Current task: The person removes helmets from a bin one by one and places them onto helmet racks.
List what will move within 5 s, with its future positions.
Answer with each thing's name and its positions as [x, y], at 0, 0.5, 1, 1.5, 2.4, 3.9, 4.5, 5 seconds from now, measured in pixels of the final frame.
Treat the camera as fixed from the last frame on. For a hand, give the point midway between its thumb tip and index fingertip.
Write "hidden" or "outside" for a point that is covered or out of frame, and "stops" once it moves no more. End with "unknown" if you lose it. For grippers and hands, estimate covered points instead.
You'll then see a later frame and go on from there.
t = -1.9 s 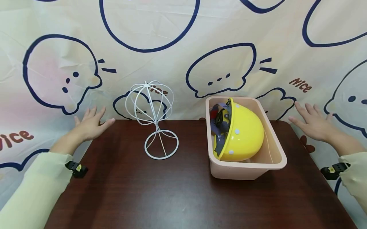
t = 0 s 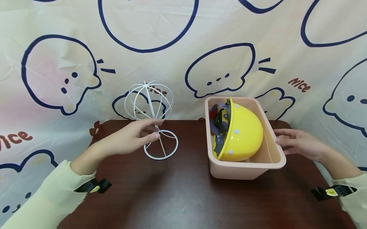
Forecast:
yellow hard hat: [238, 132] [238, 132] [238, 132] [238, 132] [239, 131] [242, 126] [244, 116] [239, 109]
left hand: [158, 130] [181, 126] [203, 121] [219, 118] [230, 129] [224, 117] [218, 103] [208, 97]

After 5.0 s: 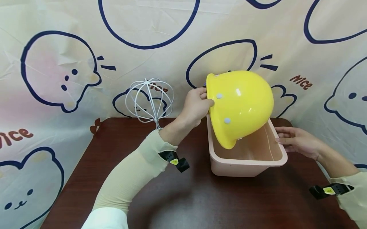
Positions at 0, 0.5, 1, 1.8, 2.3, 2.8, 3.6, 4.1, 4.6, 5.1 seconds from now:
yellow hard hat: [240, 106] [240, 95] [243, 86] [244, 79] [241, 76] [234, 79] [230, 80] [221, 72] [207, 65] [186, 57]
left hand: [210, 95] [205, 89] [198, 82] [199, 83] [200, 88] [200, 93] [196, 93] [186, 88] [172, 82] [154, 76]
right hand: [270, 134] [270, 133] [267, 117] [261, 105] [258, 99] [253, 98] [248, 98] [240, 92] [227, 84] [206, 78]

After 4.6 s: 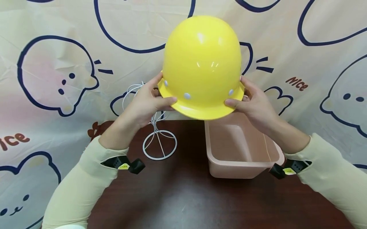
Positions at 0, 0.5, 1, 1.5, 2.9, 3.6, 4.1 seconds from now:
yellow hard hat: [202, 68] [181, 61] [160, 60] [146, 67] [144, 98] stops
left hand: [169, 85] [150, 79] [130, 79] [117, 85] [118, 112] stops
right hand: [222, 87] [202, 81] [183, 80] [171, 84] [164, 109] [163, 112] [164, 113]

